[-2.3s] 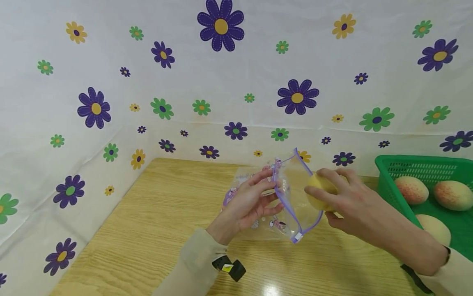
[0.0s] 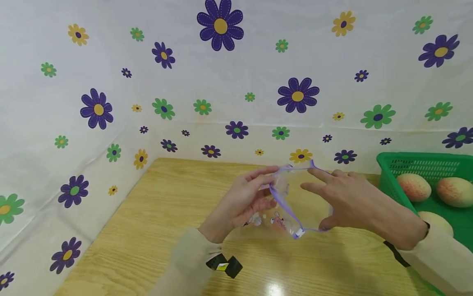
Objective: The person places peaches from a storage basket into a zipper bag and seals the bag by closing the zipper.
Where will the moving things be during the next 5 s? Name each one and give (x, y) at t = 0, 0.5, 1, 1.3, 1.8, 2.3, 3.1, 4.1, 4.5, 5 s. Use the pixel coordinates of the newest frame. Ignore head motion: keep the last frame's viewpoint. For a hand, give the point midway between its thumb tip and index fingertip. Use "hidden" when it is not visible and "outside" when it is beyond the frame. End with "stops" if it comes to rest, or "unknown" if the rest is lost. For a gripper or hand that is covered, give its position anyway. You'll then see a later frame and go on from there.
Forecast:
left hand: (265, 169) (277, 180) (277, 178) (289, 175) (279, 164) (282, 175) stops
right hand: (296, 204) (300, 196) (296, 200) (297, 202) (302, 203) (301, 205) (311, 200) (338, 196) (357, 196) (368, 197)

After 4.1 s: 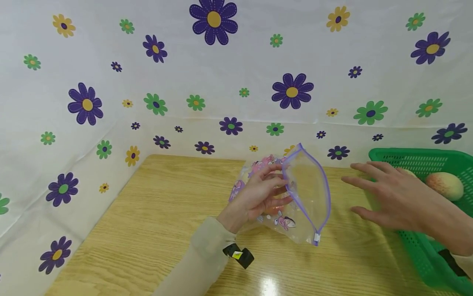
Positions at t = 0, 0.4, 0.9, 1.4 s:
right hand: (331, 192) (350, 191) (360, 192) (379, 193)

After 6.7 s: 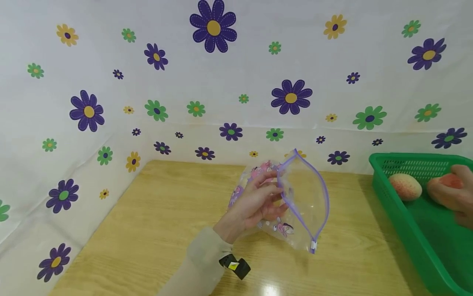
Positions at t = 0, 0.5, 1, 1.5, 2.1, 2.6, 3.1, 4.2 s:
pale peach with red blush: (445, 190) (444, 188) (439, 187) (423, 183) (405, 181) (389, 182) (375, 186) (324, 188)
right hand: (422, 189) (418, 193) (412, 195) (398, 192) (380, 191) (364, 190) (350, 195) (304, 198)

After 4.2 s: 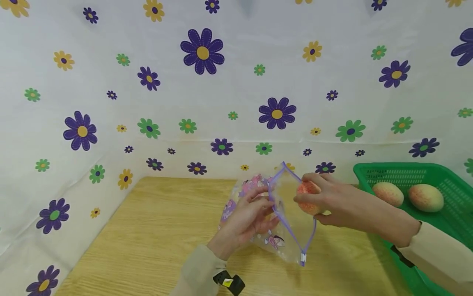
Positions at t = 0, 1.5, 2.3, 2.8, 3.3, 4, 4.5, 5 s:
clear zipper bag with purple trim: (272, 214) (269, 208) (264, 203) (265, 205) (265, 206) (270, 216) stops
pale peach with red blush: (310, 197) (286, 193) (280, 189) (284, 198) (285, 203) (290, 219) stops
left hand: (264, 192) (254, 180) (248, 177) (248, 175) (248, 174) (258, 187) (258, 190) (257, 191)
right hand: (292, 208) (270, 196) (268, 188) (277, 196) (275, 203) (283, 206) (301, 200) (310, 197)

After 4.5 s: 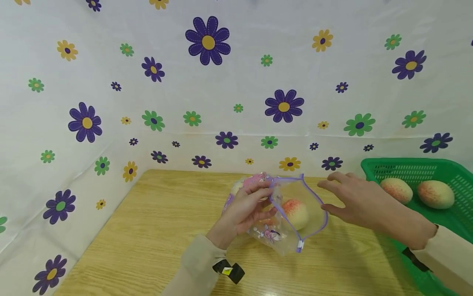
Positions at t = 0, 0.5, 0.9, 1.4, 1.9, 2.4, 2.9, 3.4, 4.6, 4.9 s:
left hand: (263, 185) (263, 186) (263, 185) (262, 185) (261, 185) (261, 185) (264, 191) (276, 196) stops
right hand: (307, 196) (316, 193) (328, 187) (345, 184) (355, 182) (371, 179) (387, 180) (385, 183) (389, 188) (391, 188)

